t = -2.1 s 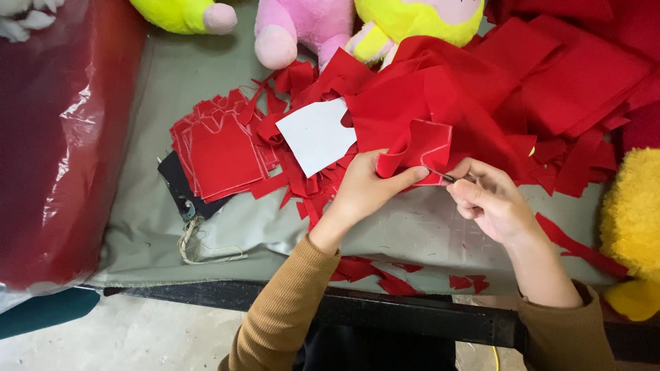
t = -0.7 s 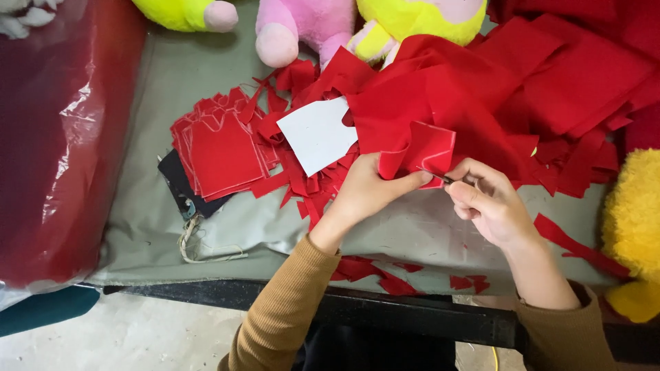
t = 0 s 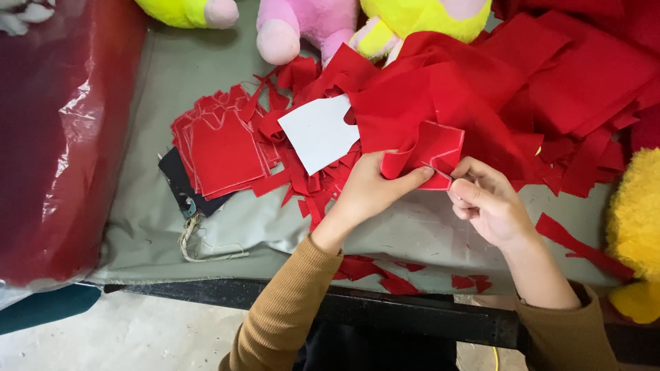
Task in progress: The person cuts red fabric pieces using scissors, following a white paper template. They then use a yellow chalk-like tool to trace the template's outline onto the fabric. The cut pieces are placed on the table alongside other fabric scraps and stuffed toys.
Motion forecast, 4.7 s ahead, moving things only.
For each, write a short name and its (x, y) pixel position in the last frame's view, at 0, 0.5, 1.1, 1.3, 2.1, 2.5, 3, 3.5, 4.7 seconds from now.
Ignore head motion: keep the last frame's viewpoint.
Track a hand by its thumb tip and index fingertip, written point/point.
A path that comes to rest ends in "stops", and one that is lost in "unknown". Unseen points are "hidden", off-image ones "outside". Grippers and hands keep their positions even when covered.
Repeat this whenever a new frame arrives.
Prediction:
black-handled thread snips: (448, 178) (448, 176) (447, 177) (447, 177) (450, 175) (452, 174) (452, 169) (453, 169) (459, 165)
left hand: (428, 173)/(417, 177) (429, 170)/(415, 176) (432, 175)/(411, 185) (432, 174)/(411, 185) (428, 171)/(418, 172) (434, 172)/(423, 174) (434, 171)/(424, 173) (432, 171)/(422, 170) (449, 147)/(411, 143)
right hand: (456, 185)/(453, 180) (452, 185)/(450, 180) (453, 186)/(450, 183) (452, 184)/(451, 181) (455, 181)/(451, 180) (455, 181)/(448, 179) (456, 178)/(453, 179) (457, 177)/(451, 176) (464, 173)/(459, 176)

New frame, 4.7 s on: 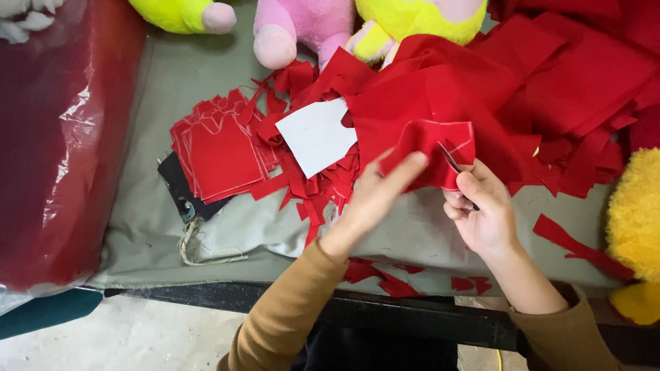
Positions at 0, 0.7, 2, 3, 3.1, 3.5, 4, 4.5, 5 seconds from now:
black-handled thread snips: (456, 167) (442, 173) (448, 172) (443, 172) (441, 173) (438, 171) (442, 169) stops
small chalk-marked red fabric piece: (431, 150) (418, 168) (423, 169) (422, 167) (419, 170) (419, 169) (418, 174) stops
left hand: (444, 149)/(407, 145) (427, 167)/(413, 177) (437, 168)/(425, 174) (426, 168)/(416, 148) (425, 169)/(417, 167) (427, 170)/(423, 170) (431, 168)/(425, 175) stops
right hand: (460, 175)/(456, 177) (449, 180)/(443, 181) (453, 178)/(446, 180) (450, 179)/(444, 179) (448, 181)/(442, 180) (444, 180)/(437, 181) (451, 178)/(446, 183) stops

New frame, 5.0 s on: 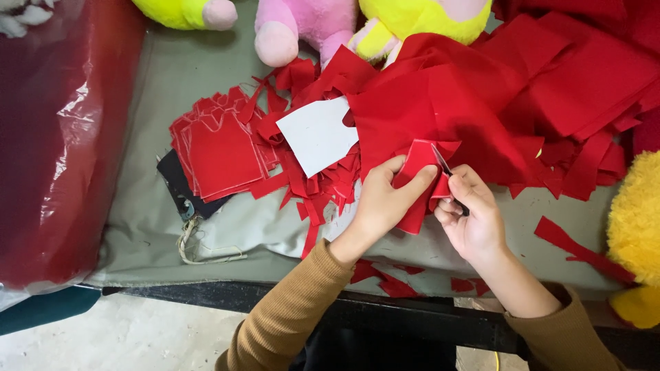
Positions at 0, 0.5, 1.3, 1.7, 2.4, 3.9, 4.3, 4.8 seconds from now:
small chalk-marked red fabric piece: (421, 180) (422, 183) (423, 185) (425, 188) (419, 206) stops

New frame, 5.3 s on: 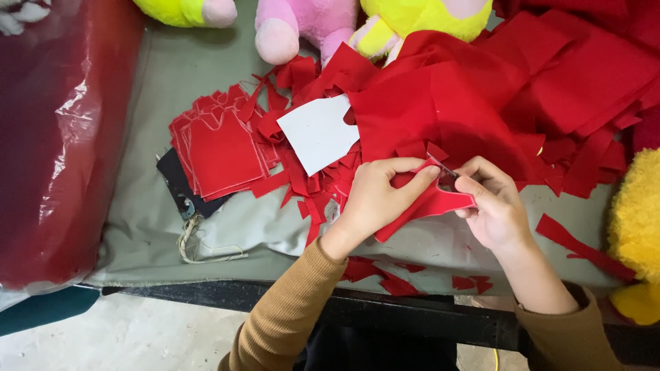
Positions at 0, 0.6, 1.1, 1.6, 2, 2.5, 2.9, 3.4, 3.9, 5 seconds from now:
black-handled thread snips: (450, 172) (465, 165) (463, 162) (474, 163) (461, 178) (453, 173) (451, 173) (450, 173) (450, 173) (457, 170)
left hand: (435, 169)/(439, 168) (435, 166)/(440, 167) (438, 165)/(440, 168) (446, 180)/(432, 164) (435, 168)/(436, 163) stops
right hand: (460, 181)/(454, 178) (476, 173)/(464, 171) (475, 174)/(465, 168) (454, 182)/(462, 161) (472, 167)/(452, 178) (468, 170)/(446, 178) (464, 173)/(445, 185) (463, 171)/(447, 188) (463, 171)/(448, 190) (465, 170)/(453, 185)

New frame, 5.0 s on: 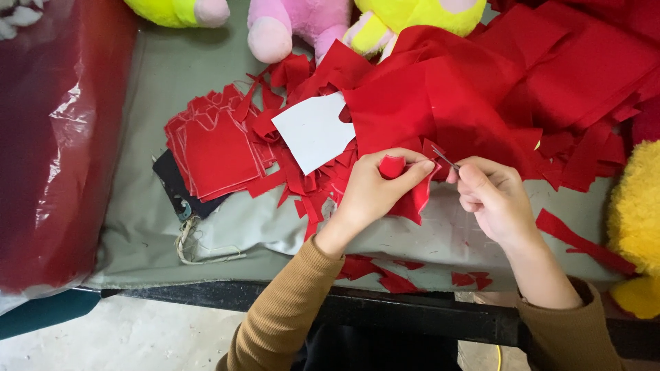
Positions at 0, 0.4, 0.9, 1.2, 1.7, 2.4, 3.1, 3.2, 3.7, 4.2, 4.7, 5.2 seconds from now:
black-handled thread snips: (454, 166) (466, 159) (487, 148) (499, 144) (509, 140) (509, 133) (464, 154) (461, 155) (471, 148) (466, 151) (531, 143) (520, 147)
small chalk-marked red fabric piece: (409, 195) (412, 195) (434, 184) (436, 176) (443, 170) (446, 172) (421, 154) (422, 153) (323, 98) (215, 148) (213, 134) (214, 152)
large red fabric sheet: (432, 98) (432, 98) (432, 98) (432, 98) (432, 98) (432, 98) (432, 98) (432, 98) (432, 98) (432, 98) (452, 110) (475, 106)
left hand: (432, 163)/(433, 161) (435, 165)/(433, 159) (433, 162)/(435, 163) (397, 134)/(419, 153) (381, 132)/(428, 152) (438, 176)/(437, 153) (428, 156)/(427, 152) (423, 154)/(423, 152) (320, 100)/(290, 100) (203, 148)/(177, 145) (259, 138)/(214, 108) (410, 142)/(399, 85)
right hand: (462, 166)/(449, 182) (476, 157)/(454, 169) (471, 160)/(472, 165) (483, 152)/(487, 165) (491, 149)/(501, 171) (499, 144)/(506, 171) (449, 170)/(448, 167) (443, 173)/(443, 162) (465, 161)/(455, 157) (461, 163)/(452, 158) (502, 141)/(517, 144) (506, 156)/(519, 146)

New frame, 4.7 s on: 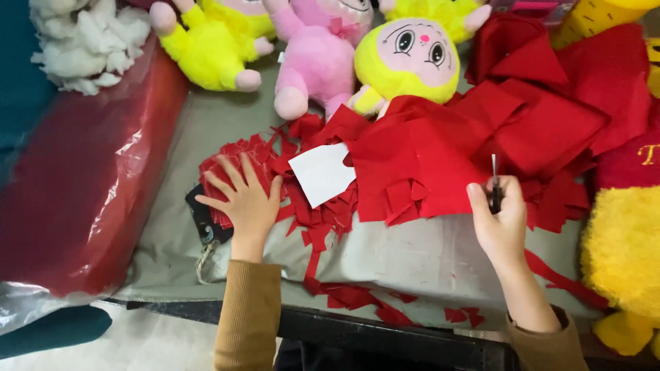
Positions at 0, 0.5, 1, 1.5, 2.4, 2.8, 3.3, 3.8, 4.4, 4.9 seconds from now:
black-handled thread snips: (495, 188) (487, 191) (517, 198) (540, 168) (591, 102) (495, 167) (532, 176) (508, 171) (511, 176) (505, 183)
small chalk-marked red fabric piece: (240, 175) (239, 190) stops
large red fabric sheet: (423, 160) (438, 157) (438, 189) (423, 191) (469, 153) (418, 158) (453, 170) (425, 199) (419, 189) (415, 160)
left hand: (276, 180)/(244, 155) (394, 184)/(384, 142) (426, 224)/(428, 217) (389, 185)/(373, 175) (401, 222)/(410, 213) (390, 180)/(399, 181) (455, 249)/(432, 202) (392, 183)/(399, 178) (374, 177)/(384, 169) (410, 199)/(400, 169)
right hand: (471, 186)/(485, 188) (478, 199)/(486, 190) (482, 220)/(500, 215) (464, 177)/(453, 188) (530, 143)/(535, 104) (492, 164)/(481, 172) (477, 176)/(487, 179) (474, 174)/(484, 179) (468, 187)/(494, 186) (468, 187)/(479, 183)

